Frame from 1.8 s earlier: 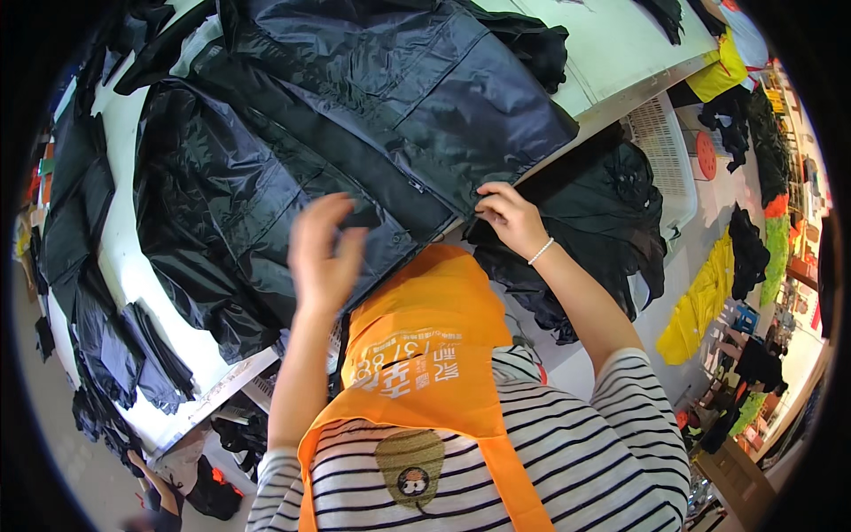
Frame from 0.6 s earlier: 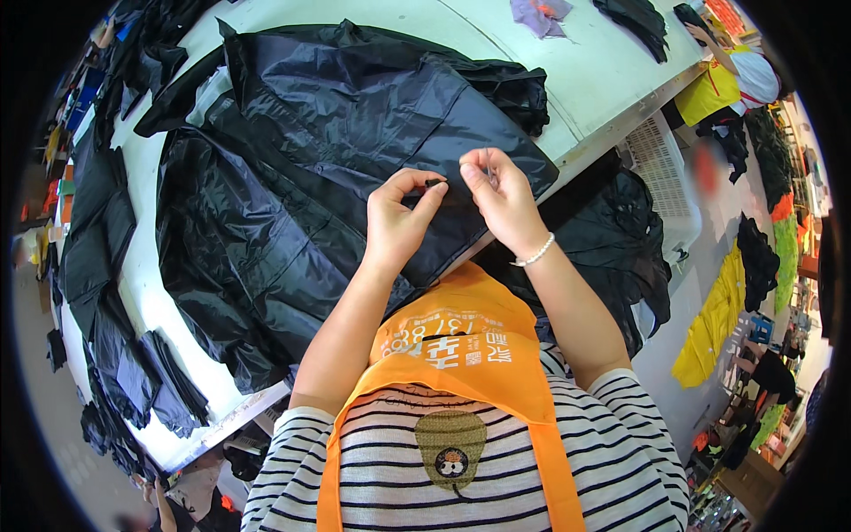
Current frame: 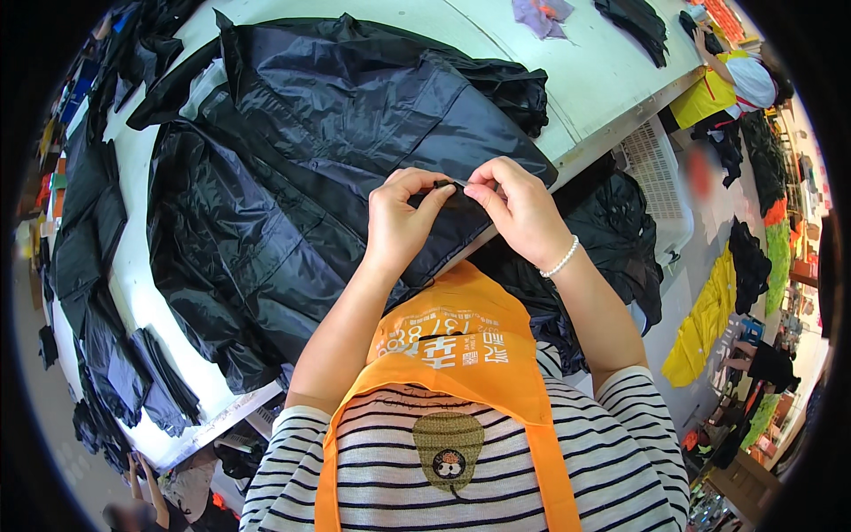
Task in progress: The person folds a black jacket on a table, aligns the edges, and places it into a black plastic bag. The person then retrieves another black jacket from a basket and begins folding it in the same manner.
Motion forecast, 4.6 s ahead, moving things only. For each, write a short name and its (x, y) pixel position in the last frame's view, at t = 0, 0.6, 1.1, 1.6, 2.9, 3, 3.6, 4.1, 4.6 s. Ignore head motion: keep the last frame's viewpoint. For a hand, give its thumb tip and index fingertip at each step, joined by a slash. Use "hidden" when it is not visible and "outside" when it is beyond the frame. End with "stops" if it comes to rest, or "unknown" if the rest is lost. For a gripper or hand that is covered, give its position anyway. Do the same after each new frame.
black jacket: (330, 186) (387, 188) (360, 168) (325, 192) (278, 200) stops
small thread snips: (476, 186) (597, 122) (548, 104) (503, 126) (453, 170) (453, 169) (462, 172) (461, 173) (481, 157)
left hand: (444, 189)/(441, 183) (369, 16)/(360, 0) (379, 262)/(380, 257) (394, 150)/(351, 131) (433, 194)/(430, 170) (430, 191)/(425, 180) (430, 187)/(420, 185) (430, 188)/(421, 185) (433, 190)/(431, 173)
right hand: (470, 191)/(483, 187) (569, 122)/(572, 113) (526, 104)/(531, 100) (476, 138)/(490, 166) (446, 176)/(446, 164) (444, 177)/(445, 163) (454, 183)/(465, 169) (454, 185)/(462, 172) (452, 182)/(458, 163)

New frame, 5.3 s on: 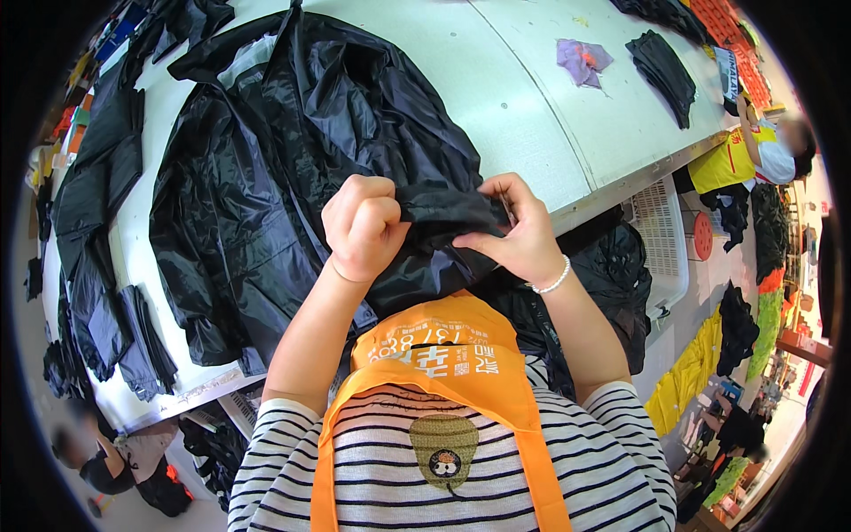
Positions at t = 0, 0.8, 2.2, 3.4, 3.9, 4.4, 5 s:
black jacket: (308, 184) (317, 186) (337, 203) (345, 199) (394, 173) (414, 163) (441, 161)
small thread snips: (509, 211) (586, 150) (593, 103) (596, 104) (596, 104) (576, 104) (607, 180)
left hand: (401, 199)/(390, 210) (507, 284)/(499, 278) (313, 351)/(329, 358) (487, 281)/(511, 290) (513, 236)/(516, 235) (541, 211)/(538, 212) (570, 191)/(568, 195)
right hand: (458, 237)/(479, 200) (556, 151)/(551, 158) (602, 100)/(598, 94) (533, 227)/(551, 206) (582, 112)/(583, 106) (569, 111)/(571, 104) (590, 191)/(587, 176)

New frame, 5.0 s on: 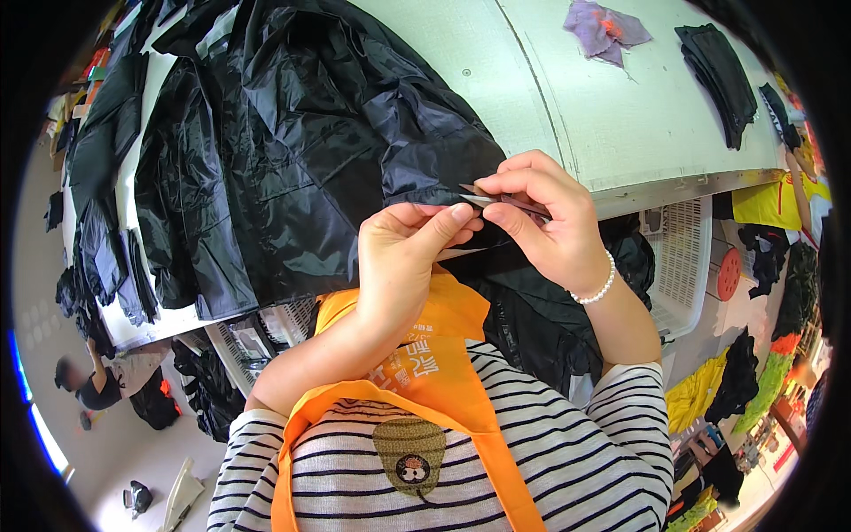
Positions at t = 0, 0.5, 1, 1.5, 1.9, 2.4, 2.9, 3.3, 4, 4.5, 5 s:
black jacket: (299, 160) (280, 178) (258, 182) (247, 193) (248, 196) (237, 191) (239, 185) (253, 192) (254, 188) (262, 193) (253, 205)
small thread snips: (503, 202) (579, 86) (598, 105) stops
left hand: (457, 207)/(462, 211) (336, 287)/(350, 289) (264, 293)/(282, 306) (257, 284)/(263, 274) (273, 245)/(290, 249) (272, 251)/(284, 255) (284, 251)/(296, 257) (275, 263)/(284, 262) (278, 268)/(279, 259) (277, 276)/(289, 272) (296, 315)/(301, 310)
right hand: (490, 211)/(488, 188) (584, 87)/(592, 84) (267, 270)/(281, 244) (307, 243)/(306, 242) (290, 269)/(305, 283) (277, 265)/(275, 252) (291, 268)/(295, 262) (294, 271)/(296, 273) (280, 264)/(283, 263) (280, 276)/(284, 273) (257, 212)/(256, 210)

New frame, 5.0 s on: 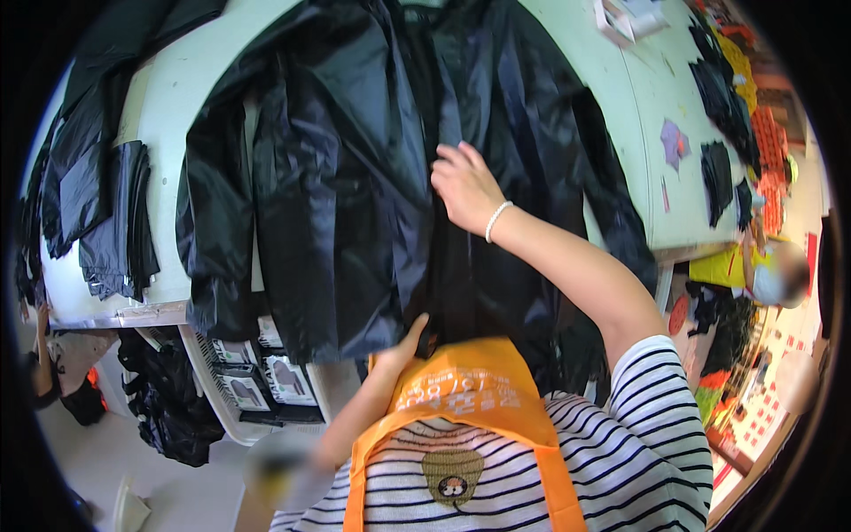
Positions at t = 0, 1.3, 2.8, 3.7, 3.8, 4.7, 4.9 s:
black jacket: (419, 173) (405, 135) (389, 142) (392, 156) (391, 158) (397, 139) (395, 140)
left hand: (425, 313)/(404, 309) (389, 32)/(351, 48) (367, 150)/(362, 168) (298, 240)/(261, 211) (294, 240)/(256, 211) (391, 144)/(355, 152) (375, 146)/(355, 152)
right hand: (445, 185)/(441, 181) (395, 44)/(397, 40) (391, 160)/(399, 164) (439, 229)/(476, 187) (453, 232)/(487, 192) (422, 140)/(434, 133) (412, 145)/(418, 140)

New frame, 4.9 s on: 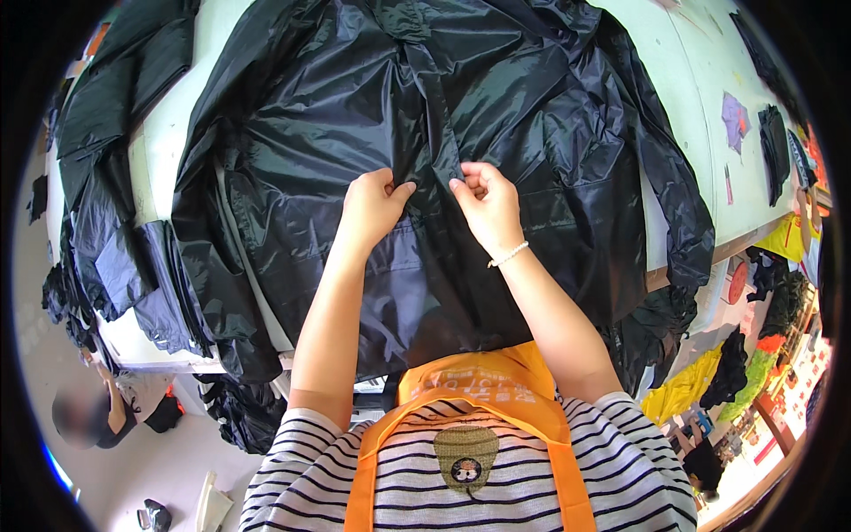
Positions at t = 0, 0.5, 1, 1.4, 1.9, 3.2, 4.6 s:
black jacket: (432, 180) (423, 188) (432, 208) (456, 234) (473, 255) (469, 271) (583, 481)
left hand: (411, 189)/(390, 199) (414, 179)/(407, 188) (457, 355)/(461, 369) (458, 360)/(462, 352) (468, 358)/(469, 356) (560, 275)/(519, 253) (381, 509)/(375, 496)
right hand: (452, 186)/(458, 177) (414, 201)/(424, 186) (425, 205)/(439, 194) (498, 347)/(497, 339) (485, 365)/(481, 358) (577, 299)/(543, 279) unknown

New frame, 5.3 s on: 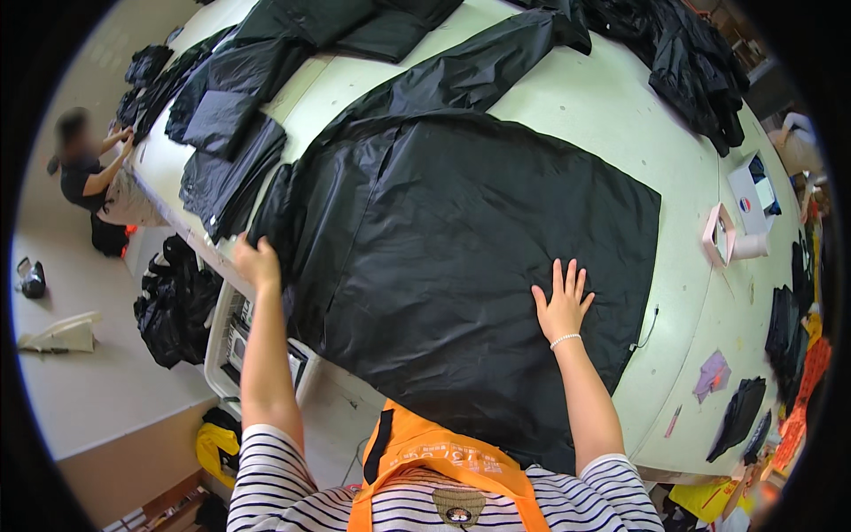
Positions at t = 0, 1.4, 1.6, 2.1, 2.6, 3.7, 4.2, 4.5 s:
black jacket: (465, 259) (470, 238) (475, 248) (472, 300) (470, 291) (475, 259) (467, 268) (464, 275)
left hand: (265, 237)/(242, 228) (319, 252)/(302, 220) (335, 235)/(312, 205) (359, 245)/(334, 212) (269, 299)/(260, 298) (277, 217)/(276, 211) (302, 242)/(289, 238) (304, 235)/(287, 226)
right hand: (538, 289)/(560, 263) (533, 333)/(564, 309) (555, 316)/(584, 295) (606, 420)/(623, 419) (547, 452)/(572, 431) (659, 354)/(662, 353) (629, 390)/(639, 392) (355, 366)/(371, 352)

